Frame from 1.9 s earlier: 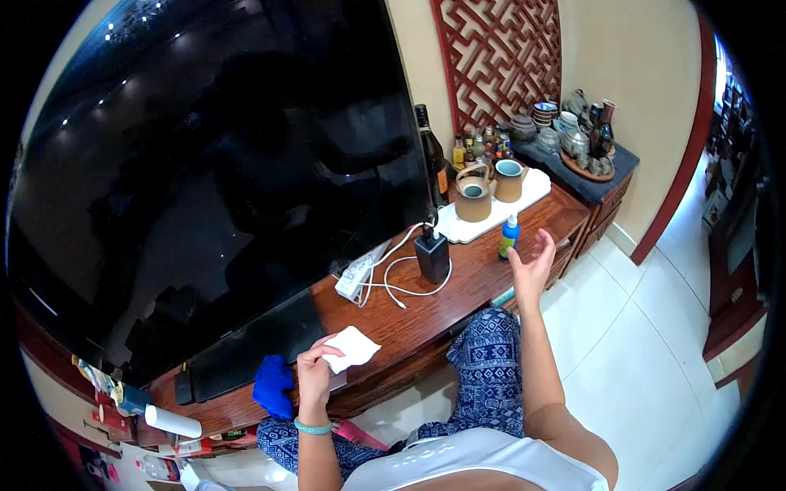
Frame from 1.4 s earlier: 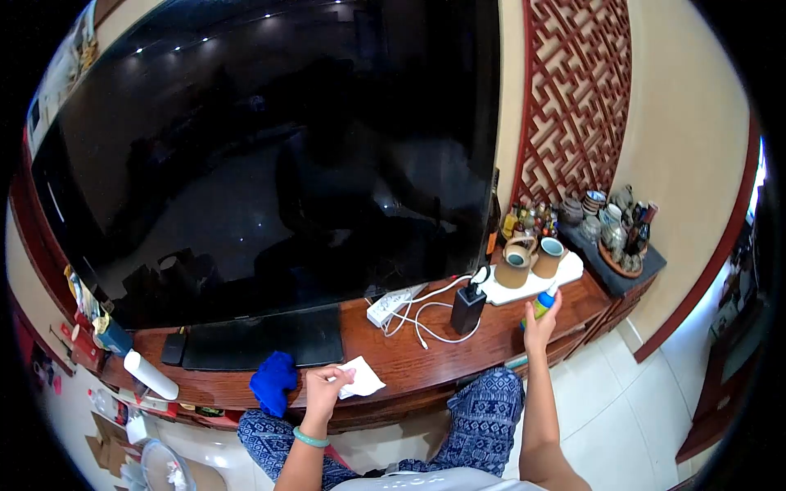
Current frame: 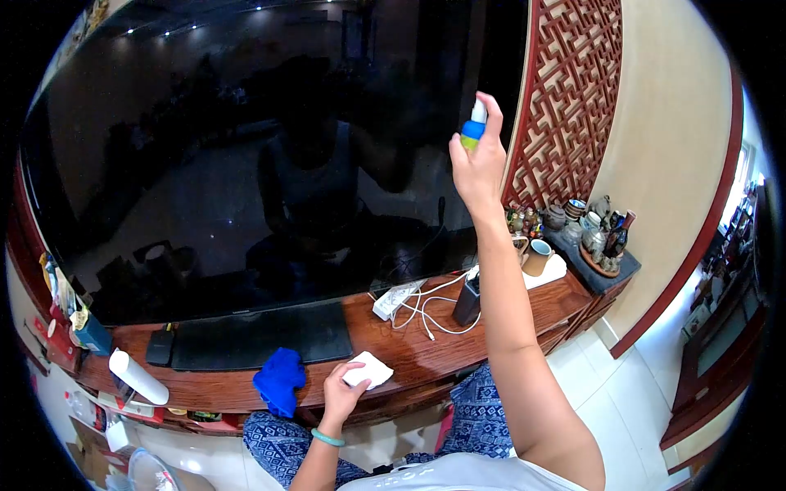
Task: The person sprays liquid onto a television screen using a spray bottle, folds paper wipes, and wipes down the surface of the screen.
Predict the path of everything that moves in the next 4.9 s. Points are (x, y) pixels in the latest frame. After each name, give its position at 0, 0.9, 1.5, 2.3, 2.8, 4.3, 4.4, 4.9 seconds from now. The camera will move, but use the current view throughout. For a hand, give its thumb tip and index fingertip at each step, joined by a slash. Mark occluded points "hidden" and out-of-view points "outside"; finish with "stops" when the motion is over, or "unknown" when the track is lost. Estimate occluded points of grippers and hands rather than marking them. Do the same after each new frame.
small blue and green spray bottle: (473, 130) (493, 185) (490, 243) (511, 310) (521, 298) stops
white paper wipe: (370, 369) (369, 370) (367, 372) (377, 396) (348, 404) (382, 400) (395, 398) (411, 388)
left hand: (369, 378)/(363, 365) (369, 378)/(363, 365) (365, 376)/(360, 363) (372, 398)/(367, 388) (171, 405)/(159, 389) (362, 399)/(371, 398) (369, 400)/(385, 398) (305, 379)/(307, 373)
right hand: (461, 133)/(485, 92) (489, 190)/(507, 151) (500, 245)/(534, 219) (515, 311)/(545, 297) (343, 403)/(342, 394) (403, 399)/(390, 390) (410, 400)/(400, 392) (408, 393)/(403, 376)

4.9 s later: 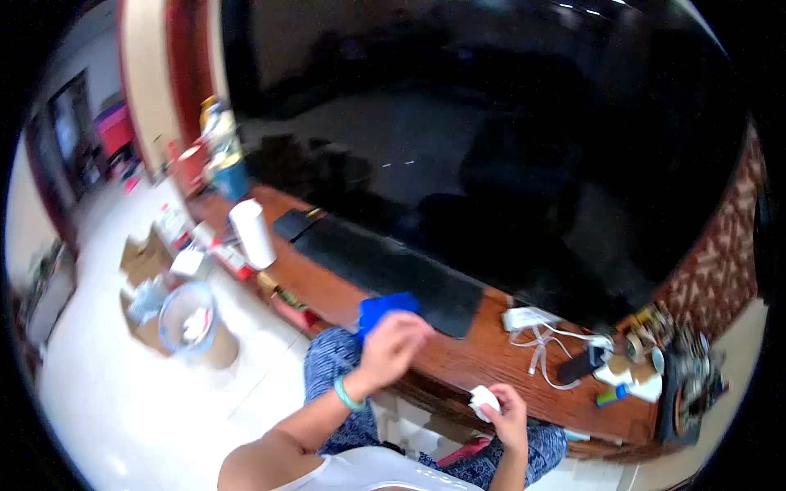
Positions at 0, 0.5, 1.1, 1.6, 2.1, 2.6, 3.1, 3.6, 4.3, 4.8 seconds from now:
white paper wipe: (484, 401) (448, 381) (428, 381) (443, 381) (646, 291) (713, 157) (702, 128) (648, 60) (640, 62) (656, 69)
left hand: (417, 333)/(424, 329) (220, 254)/(217, 235) (220, 241)/(215, 219) (247, 261)/(237, 243) (460, 323)/(471, 310) (465, 296)/(467, 282) (453, 283)/(457, 264) stops
right hand: (478, 404)/(486, 387) (445, 382)/(445, 365) (425, 383)/(426, 366) (443, 381)/(446, 365) (649, 285)/(659, 281) (716, 154)/(726, 150) (703, 126)/(710, 121) (647, 67)/(651, 58) (643, 69)/(643, 56) (660, 66)/(663, 68)

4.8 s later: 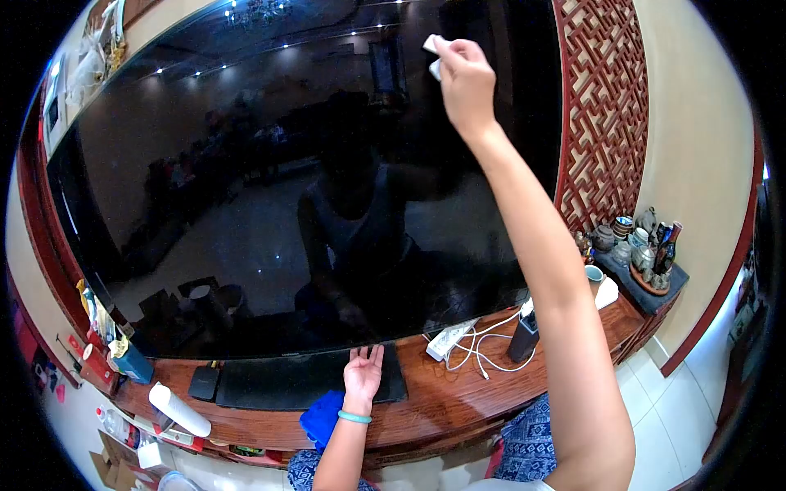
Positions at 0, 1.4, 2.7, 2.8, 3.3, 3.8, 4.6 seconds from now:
white paper wipe: (434, 54) (434, 201) (514, 143) (530, 115) (541, 112) (477, 233) (379, 248)
right hand: (436, 48)/(440, 48) (441, 209)/(433, 197) (520, 146)/(518, 133) (537, 115)/(537, 101) (549, 109)/(547, 96) (485, 235)/(485, 230) (389, 253)/(387, 249)

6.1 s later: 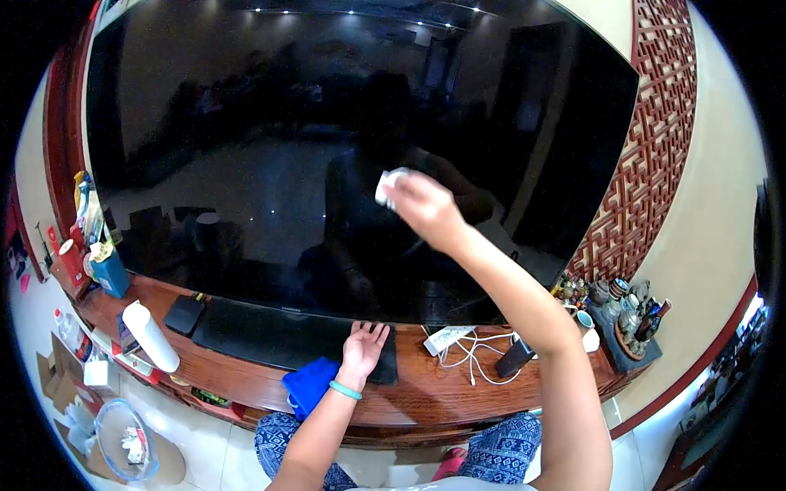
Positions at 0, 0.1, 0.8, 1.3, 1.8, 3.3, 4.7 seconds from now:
white paper wipe: (389, 188) (398, 188) (422, 63) (391, 31) (356, 84) (314, 101) (323, 31)
right hand: (393, 193)/(390, 186) (412, 192)/(401, 179) (431, 62)/(426, 49) (395, 30)/(397, 18) (366, 86)/(367, 83) (327, 106)/(324, 97) (327, 30)/(327, 27)

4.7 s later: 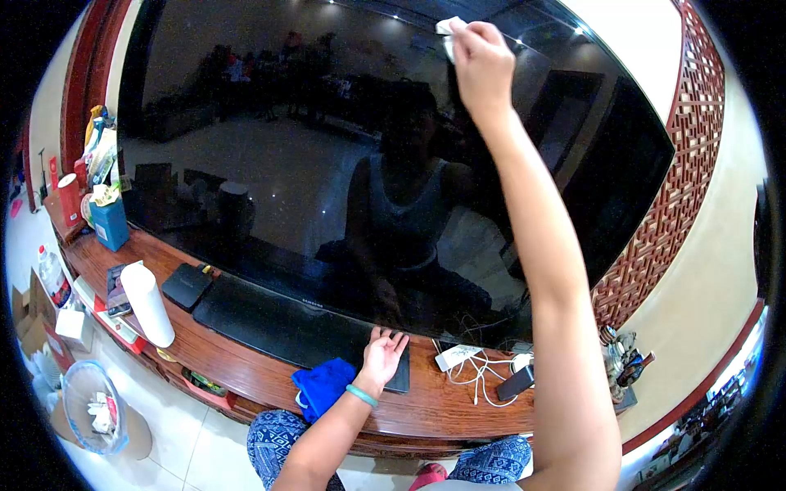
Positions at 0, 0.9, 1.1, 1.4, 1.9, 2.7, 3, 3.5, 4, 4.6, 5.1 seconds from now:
white paper wipe: (448, 34) (447, 52) (341, 211) (402, 123) (333, 178) (313, 212) (305, 285) (357, 314) (276, 288) (220, 262) (268, 276)
left hand: (393, 339)/(381, 318) (393, 339)/(381, 319) (392, 338)/(380, 318) (395, 339)/(379, 319) (394, 339)/(383, 319) (391, 337)/(383, 325) (392, 336)/(386, 320) (398, 341)/(387, 318) (392, 329)/(398, 326) (404, 329)/(406, 323) (397, 330)/(400, 326)
right hand: (452, 35)/(453, 33) (452, 50)/(447, 42) (347, 223)/(340, 208) (407, 127)/(403, 121) (330, 208)/(326, 201) (319, 217)/(314, 206) (316, 275)/(310, 266) (370, 324)/(357, 312) (285, 296)/(280, 287) (226, 268)/(227, 264) (274, 286)/(274, 280)

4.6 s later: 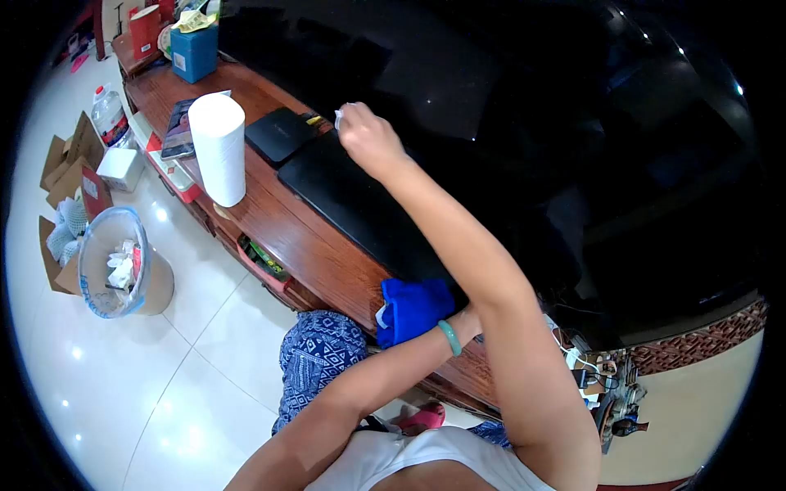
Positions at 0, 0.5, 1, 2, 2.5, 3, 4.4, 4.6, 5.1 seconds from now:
white paper wipe: (341, 118) (403, 156) (538, 285) (526, 204) (534, 215) (505, 249) (514, 303) (527, 344) (503, 372)
left hand: (510, 276)/(513, 268) (509, 275)/(512, 272) (500, 298)/(493, 253) (502, 299)/(504, 251) (501, 293)/(502, 255) (498, 295)/(501, 255) (500, 273)/(514, 271) (512, 310)/(524, 311) (506, 372)/(514, 348)
right hand: (347, 127)/(349, 123) (406, 171)/(408, 163) (539, 301)/(541, 285) (527, 227)/(533, 212) (532, 231)/(537, 217) (506, 264)/(508, 248) (549, 312)/(555, 285) (554, 350)/(558, 324) (513, 369)/(517, 361)

